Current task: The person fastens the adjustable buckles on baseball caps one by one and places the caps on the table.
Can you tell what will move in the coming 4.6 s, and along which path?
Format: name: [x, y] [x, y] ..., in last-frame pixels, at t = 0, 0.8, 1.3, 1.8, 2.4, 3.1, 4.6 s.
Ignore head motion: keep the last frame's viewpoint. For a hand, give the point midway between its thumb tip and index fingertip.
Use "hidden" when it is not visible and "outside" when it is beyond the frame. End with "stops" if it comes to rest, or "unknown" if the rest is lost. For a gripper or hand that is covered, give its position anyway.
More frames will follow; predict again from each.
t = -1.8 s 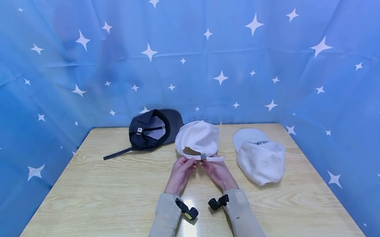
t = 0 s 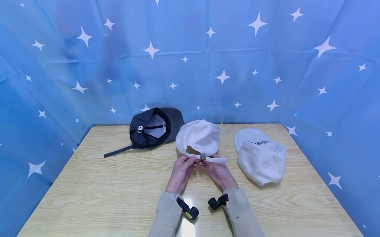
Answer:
left hand: [200, 158] [204, 159] [202, 158] [203, 158] [203, 158] [203, 159] [184, 148]
right hand: [208, 157] [206, 158] [205, 159] [206, 158] [207, 157] [208, 158] [223, 145]

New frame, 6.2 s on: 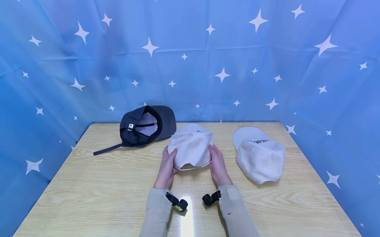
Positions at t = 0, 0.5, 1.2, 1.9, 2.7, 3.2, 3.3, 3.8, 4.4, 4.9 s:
white baseball cap with lettering: [191, 147] [180, 146] [173, 145] [168, 151] stops
dark navy baseball cap: [145, 126] [145, 126] [145, 126] [145, 126] [145, 126] [121, 131] [119, 132] [114, 139] [118, 134] [122, 137]
left hand: [177, 146] [168, 147] [162, 146] [132, 149] [124, 145] [117, 151] [116, 151] [114, 149] [105, 141] [110, 130]
right hand: [214, 144] [204, 142] [198, 141] [204, 143] [211, 149] [211, 149] [211, 149] [211, 149] [211, 149] [206, 150]

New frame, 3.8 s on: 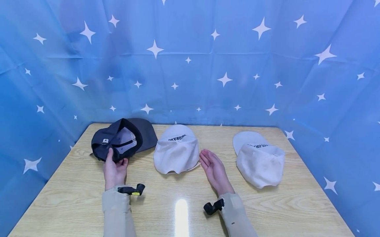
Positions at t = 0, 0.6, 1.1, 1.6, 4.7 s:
dark navy baseball cap: [122, 139] [131, 135] [142, 139] [167, 135] [205, 155]
left hand: [115, 149] [107, 141] [113, 130] [143, 128] unknown
right hand: [212, 152] [212, 152] [207, 152] [205, 148] [228, 150]

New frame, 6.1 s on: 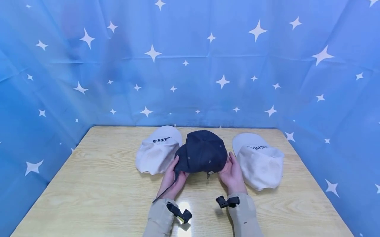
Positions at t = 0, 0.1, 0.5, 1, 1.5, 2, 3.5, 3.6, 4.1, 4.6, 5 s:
dark navy baseball cap: [202, 152] [202, 149] [195, 145] [193, 146] [198, 145] [198, 144] [197, 143] [196, 142] stops
left hand: [186, 154] [185, 153] [180, 150] [183, 150] [190, 171] [193, 171] [199, 180] [199, 175] [197, 164] [200, 164] [196, 161]
right hand: [231, 151] [230, 149] [218, 154] [209, 162] [213, 157] [212, 158] [211, 159] [212, 159] [207, 160] [206, 161] [210, 159]

